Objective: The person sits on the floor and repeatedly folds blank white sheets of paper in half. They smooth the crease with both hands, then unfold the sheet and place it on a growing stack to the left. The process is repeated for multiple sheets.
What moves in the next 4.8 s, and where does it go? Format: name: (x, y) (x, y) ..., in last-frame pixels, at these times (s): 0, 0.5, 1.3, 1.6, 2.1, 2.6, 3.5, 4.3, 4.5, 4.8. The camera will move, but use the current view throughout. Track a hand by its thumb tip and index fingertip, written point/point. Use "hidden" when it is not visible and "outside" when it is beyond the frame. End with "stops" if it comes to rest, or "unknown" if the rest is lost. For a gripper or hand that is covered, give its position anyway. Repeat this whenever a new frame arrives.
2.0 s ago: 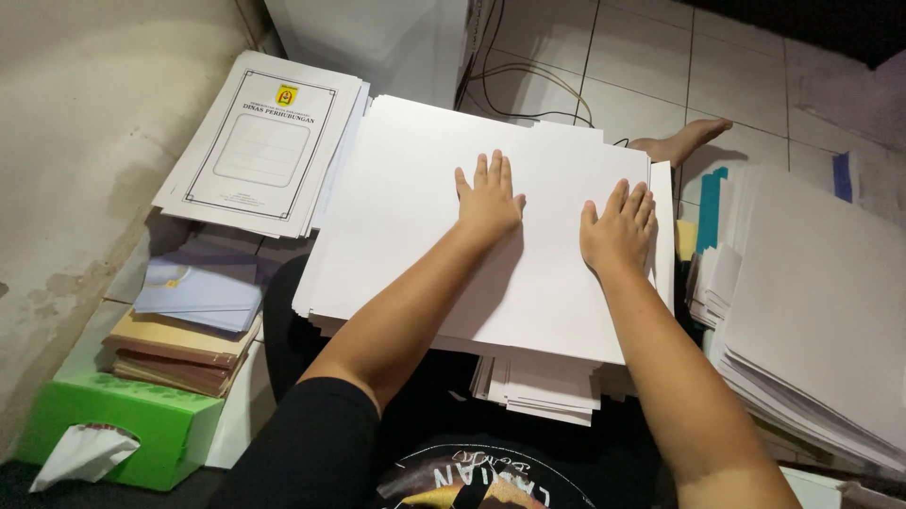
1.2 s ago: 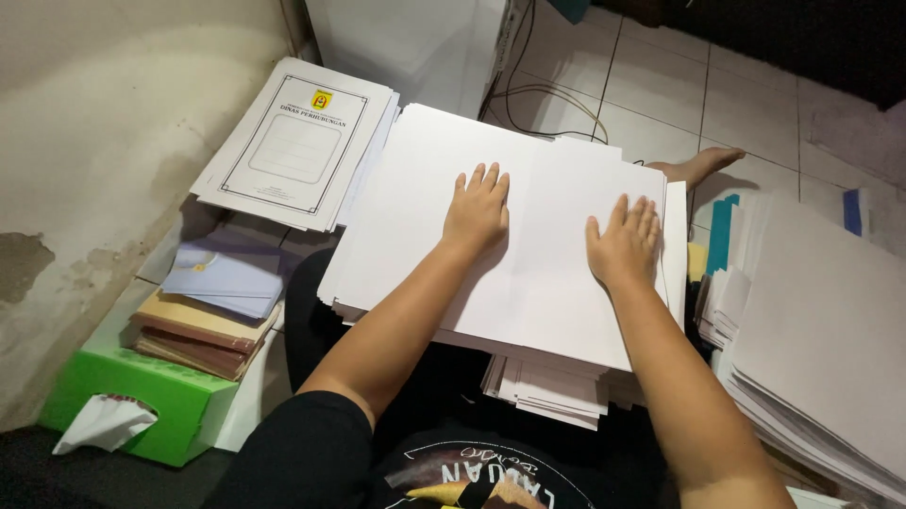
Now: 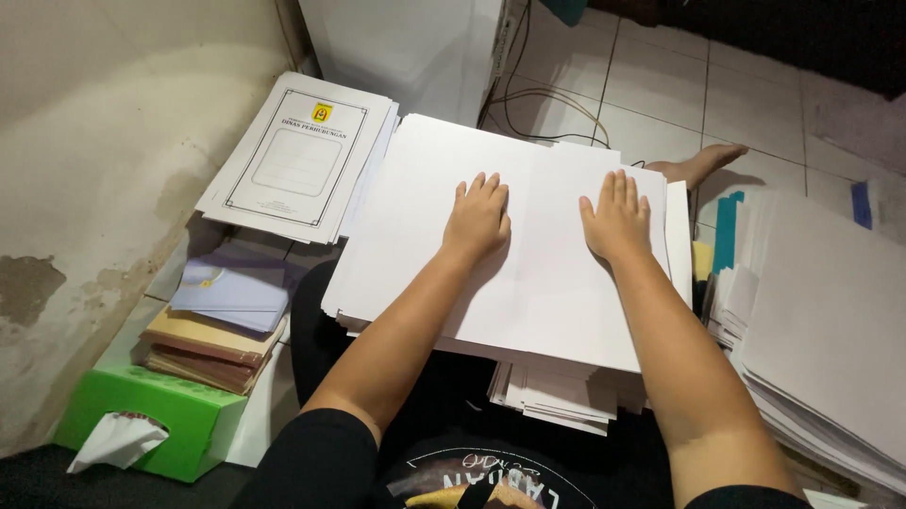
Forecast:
left hand: (500, 211)/(504, 187) (518, 316)/(521, 284) (539, 236)/(531, 202) (519, 308)/(524, 272) (514, 309)/(521, 272) (508, 308)/(503, 263) (516, 300)/(530, 265) (531, 229)/(540, 196) (486, 238)/(499, 205) (487, 232)/(500, 203)
right hand: (585, 196)/(611, 177) (602, 206)/(630, 190) (600, 207)/(629, 189) (599, 209)/(630, 194) (564, 312)/(598, 281) (501, 255)/(517, 219) (619, 202)/(658, 188) (621, 201)/(657, 188) (617, 202)/(653, 188) (534, 212)/(555, 187)

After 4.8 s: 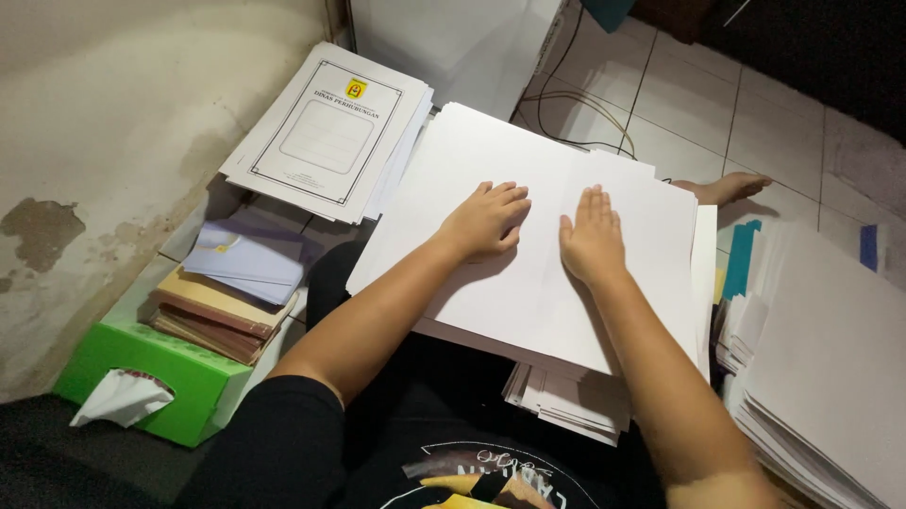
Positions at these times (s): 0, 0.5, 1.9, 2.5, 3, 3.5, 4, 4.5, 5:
white folder with printed cover and yellow logo: (327, 131) (326, 130) (322, 122) (549, 210) (622, 276) (645, 279) (626, 274) (626, 270) (630, 267)
left hand: (516, 231)/(531, 204) (375, 158)/(378, 151) (318, 155)/(327, 165) (632, 376)/(584, 354) (540, 249)/(551, 225) (548, 259)/(558, 227) (554, 269)/(555, 223) (553, 285)/(558, 225) (558, 284)/(560, 226)
right hand: (565, 217)/(587, 195) (481, 224)/(497, 191) (426, 224)/(437, 194) (607, 235)/(609, 212) (676, 316)/(693, 274) (703, 318)/(718, 276) (683, 309)/(702, 269) (684, 305)/(710, 270) (683, 307)/(722, 268)

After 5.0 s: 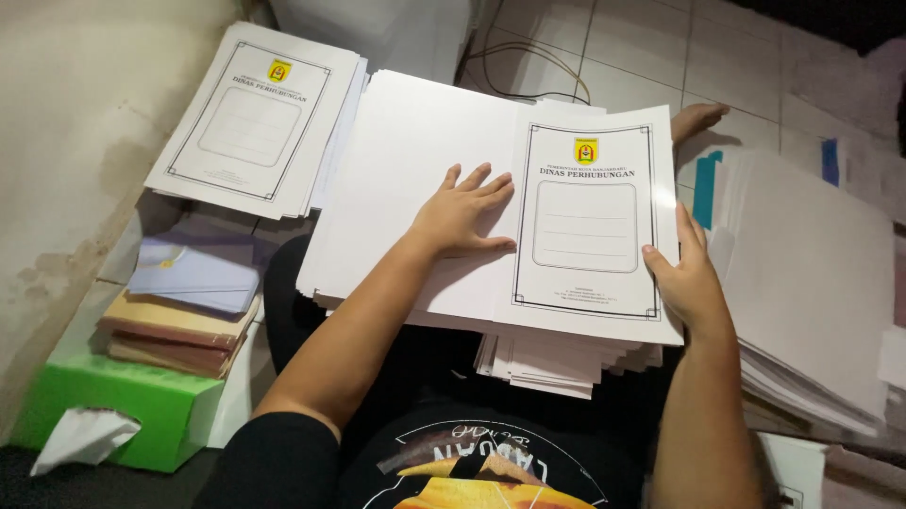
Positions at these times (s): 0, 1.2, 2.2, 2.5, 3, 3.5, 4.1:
white folder with printed cover and yellow logo: (586, 221) (506, 202) (501, 206) stops
left hand: (518, 248)/(515, 186) (348, 170)/(354, 177) (509, 183)/(514, 158) (521, 196)/(515, 159) (520, 207)/(511, 164) (530, 209)/(517, 178) (511, 200)/(512, 171)
right hand: (646, 253)/(681, 207) (484, 247)/(495, 208) (501, 245)/(498, 211) (560, 255)/(582, 221) (629, 281)/(650, 264) (637, 277)/(648, 259) (604, 281)/(625, 254)

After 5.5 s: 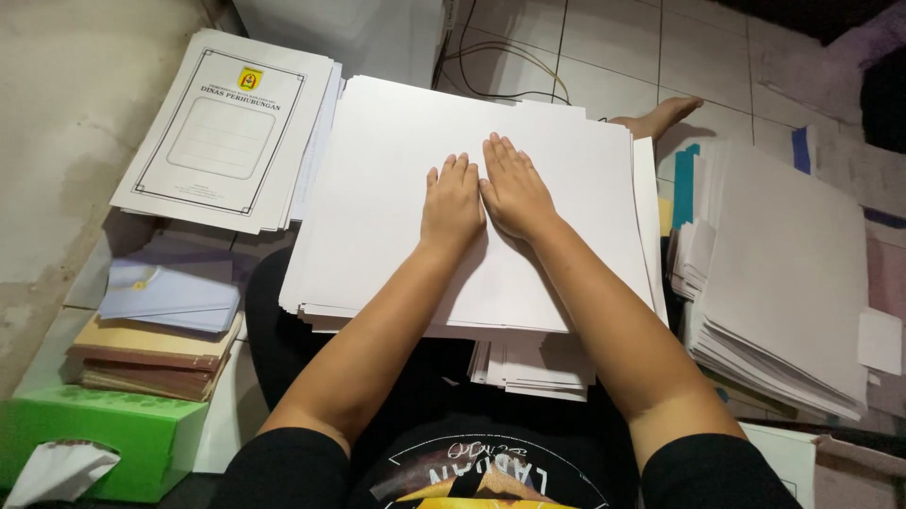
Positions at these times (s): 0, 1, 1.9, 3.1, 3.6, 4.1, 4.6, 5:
left hand: (475, 186)/(474, 166) (469, 189)/(474, 169) (466, 194)/(472, 170) (481, 197)/(481, 172) (494, 204)/(489, 170) (493, 202)/(490, 171) stops
right hand: (480, 180)/(485, 145) (485, 142)/(492, 114) (549, 155)/(572, 132) (548, 154)/(578, 136) (561, 185)/(592, 164) (562, 183)/(592, 161) (530, 167)/(542, 139) (556, 164)/(582, 145)

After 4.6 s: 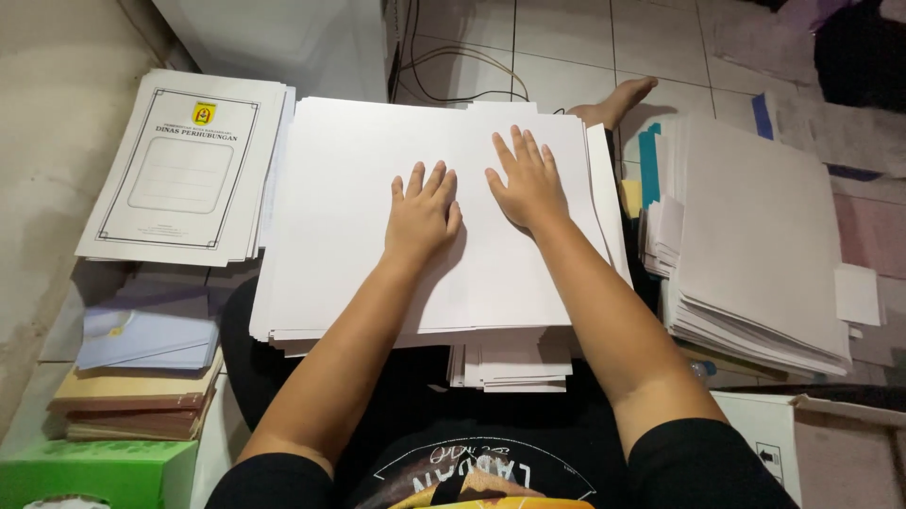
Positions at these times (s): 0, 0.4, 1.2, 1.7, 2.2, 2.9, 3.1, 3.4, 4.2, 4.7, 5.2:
left hand: (453, 205)/(454, 175) (451, 202)/(448, 173) (470, 161)/(457, 132) (458, 206)/(452, 174) (424, 203)/(427, 175) (423, 205)/(426, 176) (434, 207)/(434, 177) (446, 205)/(443, 176) (468, 144)/(457, 117) (442, 193)/(442, 162) (440, 195)/(441, 164)
right hand: (486, 167)/(495, 138) (513, 161)/(537, 139) (511, 171)/(539, 147) (509, 172)/(537, 146) (437, 175)/(442, 143) (519, 130)/(546, 108) (631, 137)/(694, 116) (526, 168)/(544, 138) (522, 170)/(547, 145) stops

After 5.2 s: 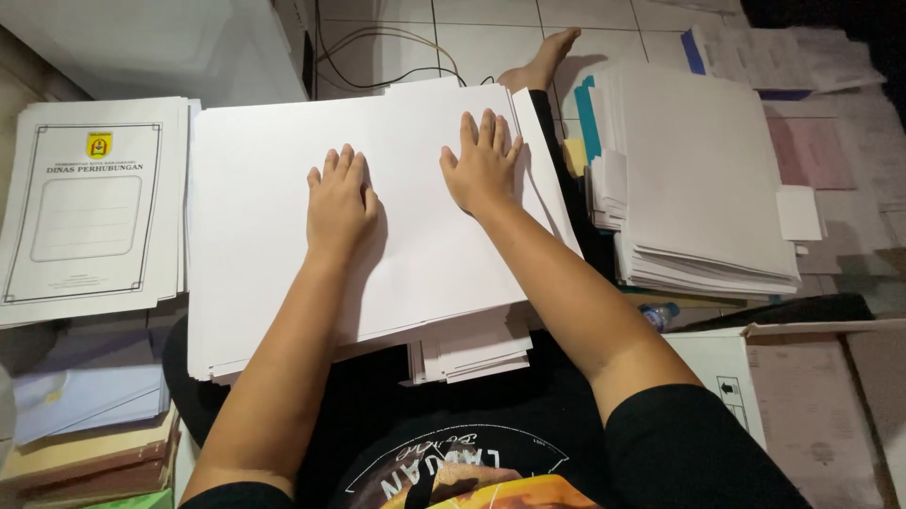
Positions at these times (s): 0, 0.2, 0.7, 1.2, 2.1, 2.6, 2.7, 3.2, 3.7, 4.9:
left hand: (365, 189)/(360, 156) (364, 190)/(360, 156) (362, 190)/(359, 158) (362, 190)/(359, 158) (363, 182)/(357, 155) (376, 184)/(371, 155) (378, 182)/(374, 154) (385, 119)/(372, 99) (413, 225)/(411, 191) (390, 243)/(382, 205)
right hand: (447, 149)/(468, 118) (447, 149)/(468, 118) (446, 149)/(467, 118) (448, 149)/(469, 119) (364, 157)/(357, 123) (462, 156)/(489, 125) (463, 165)/(493, 134) (463, 163)/(492, 133) (460, 165)/(488, 133) (403, 148)/(414, 115)

